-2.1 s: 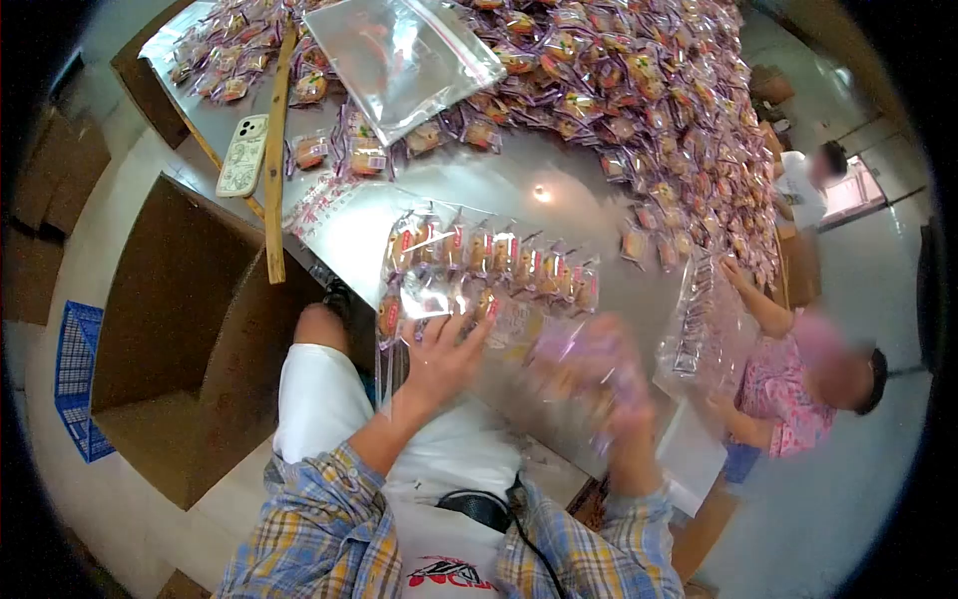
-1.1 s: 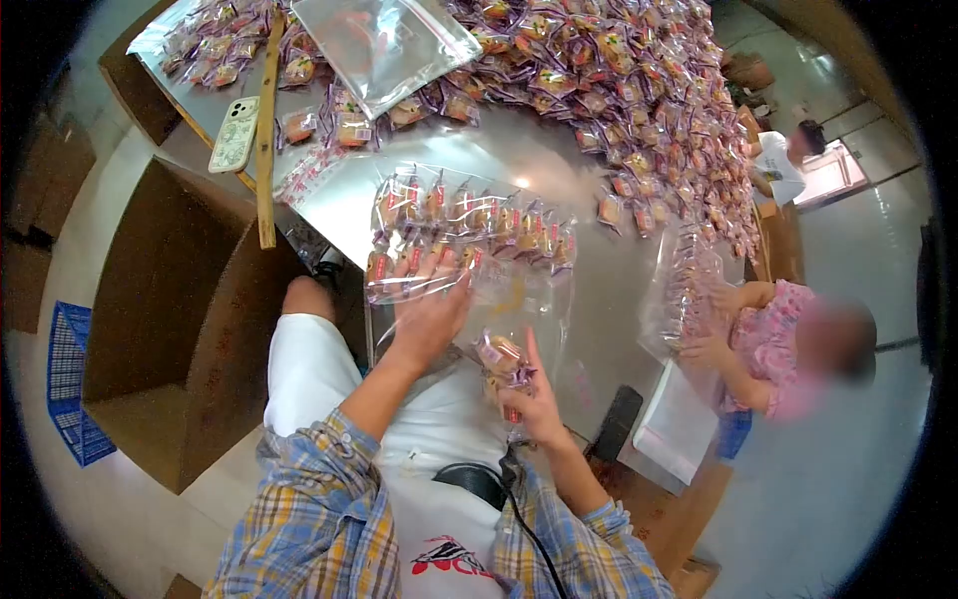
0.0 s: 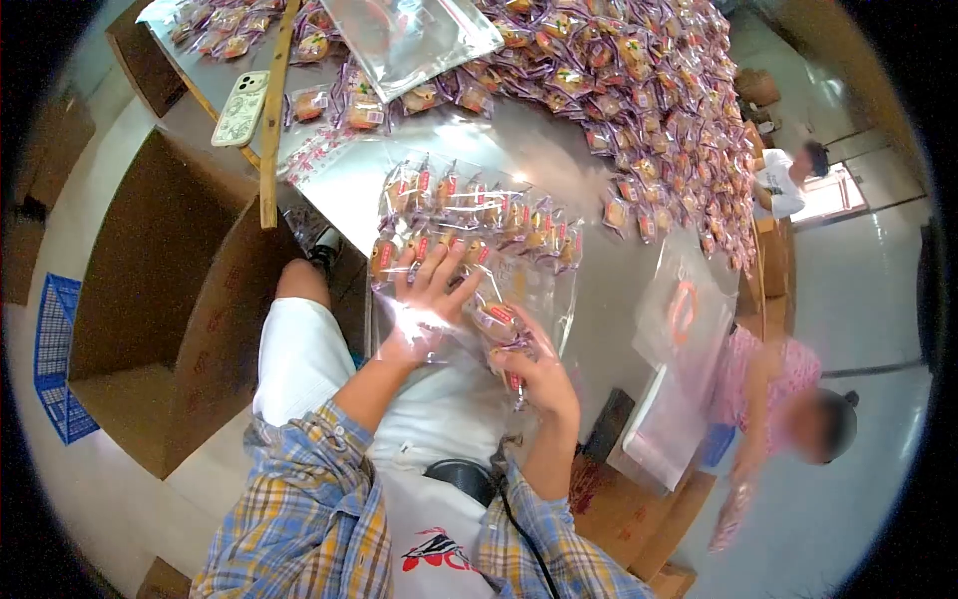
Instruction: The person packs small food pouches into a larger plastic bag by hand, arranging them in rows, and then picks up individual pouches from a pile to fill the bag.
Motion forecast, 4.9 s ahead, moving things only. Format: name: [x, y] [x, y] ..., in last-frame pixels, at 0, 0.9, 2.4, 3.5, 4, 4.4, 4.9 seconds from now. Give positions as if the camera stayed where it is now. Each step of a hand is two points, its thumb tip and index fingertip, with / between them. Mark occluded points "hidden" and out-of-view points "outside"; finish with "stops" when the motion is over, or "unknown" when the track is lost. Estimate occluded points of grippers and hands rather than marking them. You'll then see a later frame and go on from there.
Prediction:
handful of purple-edged snack pouches: [500, 332] [509, 282] [510, 301] [520, 295] [533, 289] [526, 284] [528, 278]
left hand: [458, 292]/[477, 269] [463, 292]/[485, 270] [476, 297]/[490, 271] [477, 296]/[490, 270] [482, 297]/[485, 273] [491, 301]/[490, 273] [506, 296]/[510, 280]
right hand: [495, 358]/[507, 306] [490, 303]/[530, 261] [536, 309]/[536, 315] [536, 303]/[533, 307] [519, 294]/[553, 285] [514, 302]/[538, 281] [477, 371]/[512, 333]

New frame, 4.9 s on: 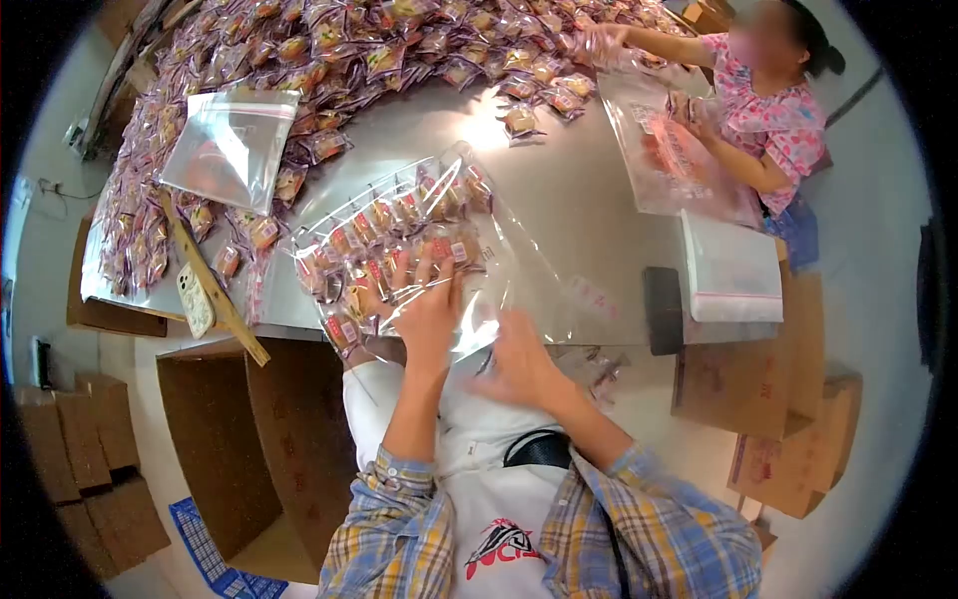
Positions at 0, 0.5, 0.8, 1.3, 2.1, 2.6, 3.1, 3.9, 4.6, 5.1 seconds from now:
large clear plastic bag with rows of pouches: [407, 262] [406, 263] [415, 262] [410, 263] [394, 256] [383, 259] [377, 263] [370, 277] [368, 273] [377, 262]
purple-edged snack pouch: [495, 367] [513, 349] [504, 285] [503, 285] [458, 265] [447, 254] [445, 238] [410, 242] [414, 240] [421, 236]
left hand: [454, 277]/[446, 263] [452, 281]/[446, 263] [447, 278]/[442, 265] [447, 288]/[443, 255] [412, 284]/[403, 265] [426, 294]/[408, 261] [423, 283]/[402, 256] [367, 331]/[335, 312] [339, 317]/[327, 303] [347, 304]/[333, 288]
right hand: [469, 360]/[471, 309] [496, 369]/[508, 333] [493, 291]/[505, 261] [501, 281]/[506, 263] [472, 265]/[479, 245] [443, 293]/[431, 256] [449, 249]/[456, 221] [416, 280]/[421, 232] [417, 281]/[424, 234] [424, 267]/[436, 225]

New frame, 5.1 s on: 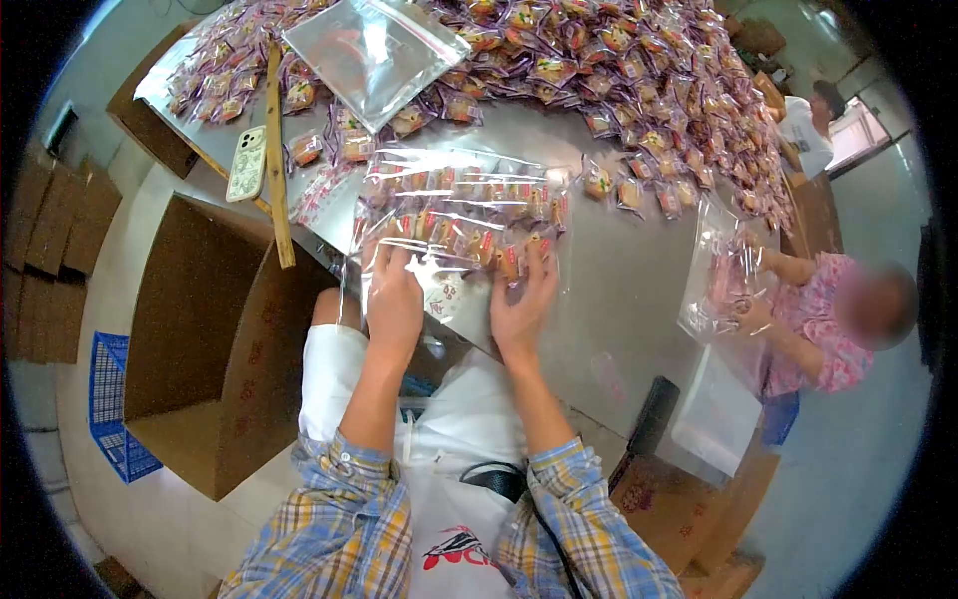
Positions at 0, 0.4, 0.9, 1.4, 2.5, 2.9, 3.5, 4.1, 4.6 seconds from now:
large clear plastic bag with rows of pouches: [461, 243] [465, 233] [464, 228] [465, 225] stops
purple-edged snack pouch: [536, 252] [537, 244] [537, 241] [526, 243] [530, 242] [527, 238] [522, 238] [529, 229] [526, 231]
left hand: [410, 262]/[405, 240] [409, 244]/[401, 227] [481, 256]/[477, 222] [451, 259]/[457, 214] [473, 258]/[495, 229] [470, 247]/[480, 222] [493, 257]/[493, 235] [513, 262]/[521, 235] [515, 265]/[521, 241]
right hand: [497, 272]/[532, 244] [495, 260]/[541, 238] [506, 263]/[534, 240] [504, 263]/[530, 239] [498, 268]/[523, 232] [493, 268]/[513, 232] [510, 268]/[530, 236] [519, 275]/[540, 240] [618, 213]/[629, 188]

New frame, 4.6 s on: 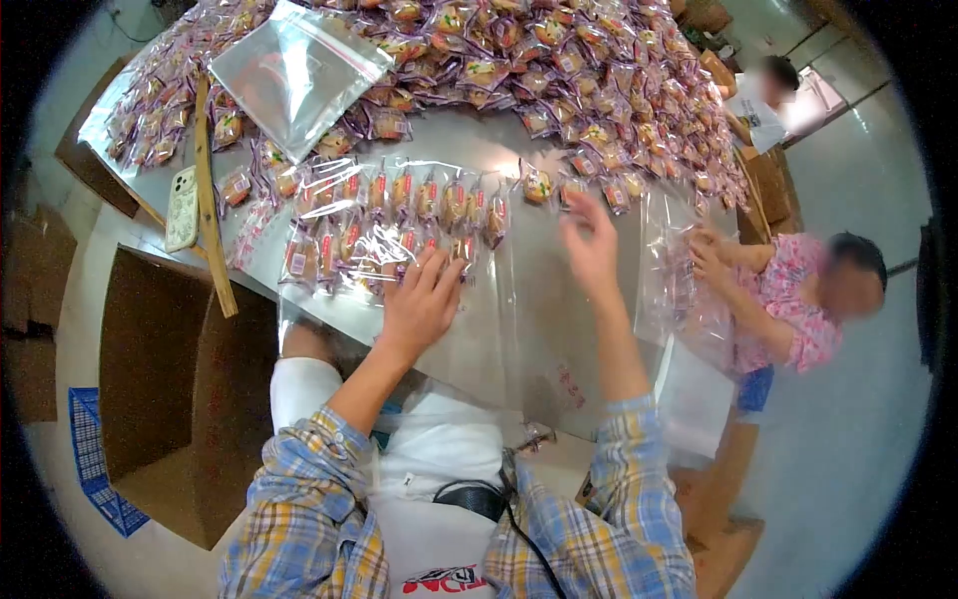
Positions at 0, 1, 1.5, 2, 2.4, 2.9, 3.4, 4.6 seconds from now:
purple-edged snack pouch: [534, 186] [471, 366] [470, 307] [456, 335] [454, 329] [469, 318] [463, 336] [489, 290]
left hand: [454, 287]/[457, 264] [446, 288]/[449, 270] [437, 291]/[446, 276] [445, 293]/[452, 279] [445, 292]/[452, 278] [447, 296]/[454, 283] [451, 298]/[458, 282] [455, 308]/[466, 284]
right hand: [559, 221]/[569, 193] [460, 391]/[456, 360] [465, 335]/[476, 303] [447, 357]/[469, 329] [432, 352]/[481, 332] [461, 337]/[497, 315] [453, 356]/[490, 327] [469, 322]/[510, 295]

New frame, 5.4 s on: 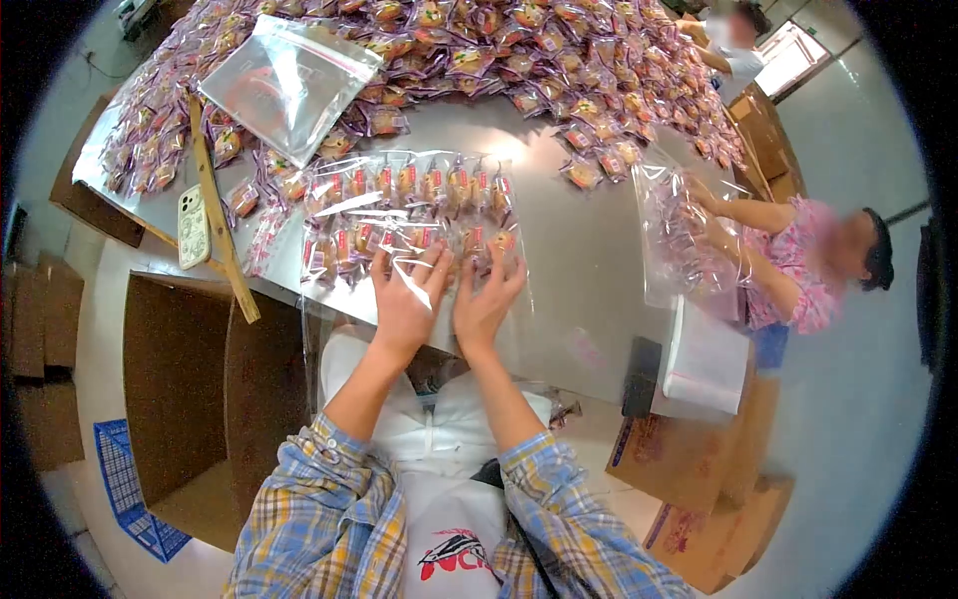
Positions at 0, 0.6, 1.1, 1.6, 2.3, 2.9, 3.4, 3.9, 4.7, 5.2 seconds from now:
purple-edged snack pouch: [501, 247] [489, 249] [483, 247] [484, 239] stops
left hand: [443, 280]/[445, 254] [435, 263]/[430, 236] [393, 294]/[391, 260] [383, 270]/[384, 233] [379, 279]/[375, 242] [352, 306]/[310, 299] [360, 293]/[319, 274] [338, 285]/[290, 297] [335, 298]/[305, 302] [374, 312]/[352, 293]
right hand: [468, 266]/[494, 243] [462, 276]/[489, 247] [458, 275]/[491, 240] [472, 270]/[485, 233] [448, 260]/[483, 229] [447, 259]/[483, 228] [453, 265]/[481, 232] [448, 265]/[484, 227] stops

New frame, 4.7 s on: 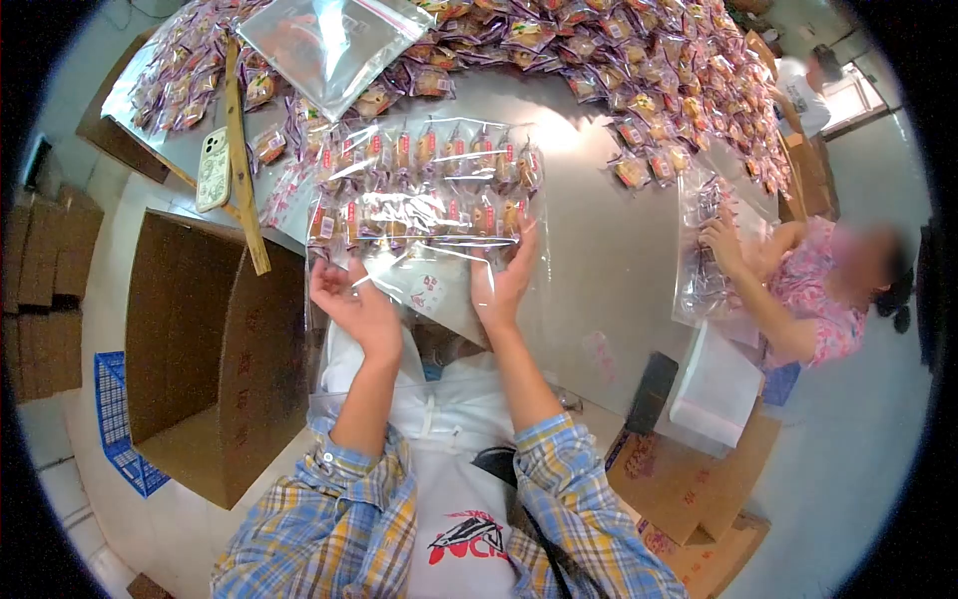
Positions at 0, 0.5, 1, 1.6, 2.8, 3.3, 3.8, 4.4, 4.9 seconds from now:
left hand: [350, 261]/[319, 261] [389, 282]/[369, 258] [404, 256]/[379, 224] [395, 245]/[378, 220] [398, 248]/[398, 210] [374, 275]/[318, 263] [357, 241]/[304, 249] [354, 227]/[314, 232] [358, 221]/[343, 211]

